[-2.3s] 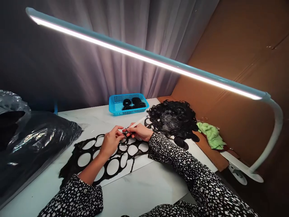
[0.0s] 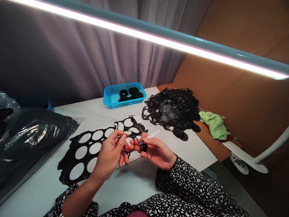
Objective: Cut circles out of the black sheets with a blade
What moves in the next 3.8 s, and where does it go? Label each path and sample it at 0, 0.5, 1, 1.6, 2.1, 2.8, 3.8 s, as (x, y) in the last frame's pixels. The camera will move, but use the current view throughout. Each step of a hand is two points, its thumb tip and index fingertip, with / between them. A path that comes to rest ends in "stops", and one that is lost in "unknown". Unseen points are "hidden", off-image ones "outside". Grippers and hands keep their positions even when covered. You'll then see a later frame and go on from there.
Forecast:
black sheet with round holes: (97, 148) (97, 148) (97, 158) (121, 149) (122, 146) (121, 140) (112, 150)
white-handled blade: (151, 136) (183, 147) (175, 157) (157, 129) (148, 115) (158, 110) hidden
thin black scrap strip: (126, 143) (166, 106) hidden hidden hidden hidden hidden
bunch of thin black rings: (143, 147) (168, 152) (161, 164) (182, 160) hidden hidden (132, 141)
left hand: (128, 134)/(126, 137) (167, 104)/(166, 97) (144, 140)/(147, 131) (166, 133)/(173, 121) (122, 126)/(121, 125) (113, 151)/(113, 136) (125, 136)/(126, 124)
right hand: (144, 140)/(145, 141) (175, 149)/(177, 150) (173, 158)/(173, 158) (198, 156)/(199, 156) (137, 120)/(142, 121) (143, 110)/(146, 112) (143, 138)/(143, 141)

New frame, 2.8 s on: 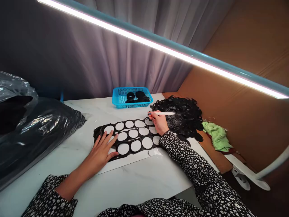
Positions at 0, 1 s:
black sheet with round holes: (128, 137) (120, 144)
left hand: (117, 148)/(119, 133) (134, 132)/(135, 122)
right hand: (150, 112)/(152, 114) (151, 136)/(150, 140)

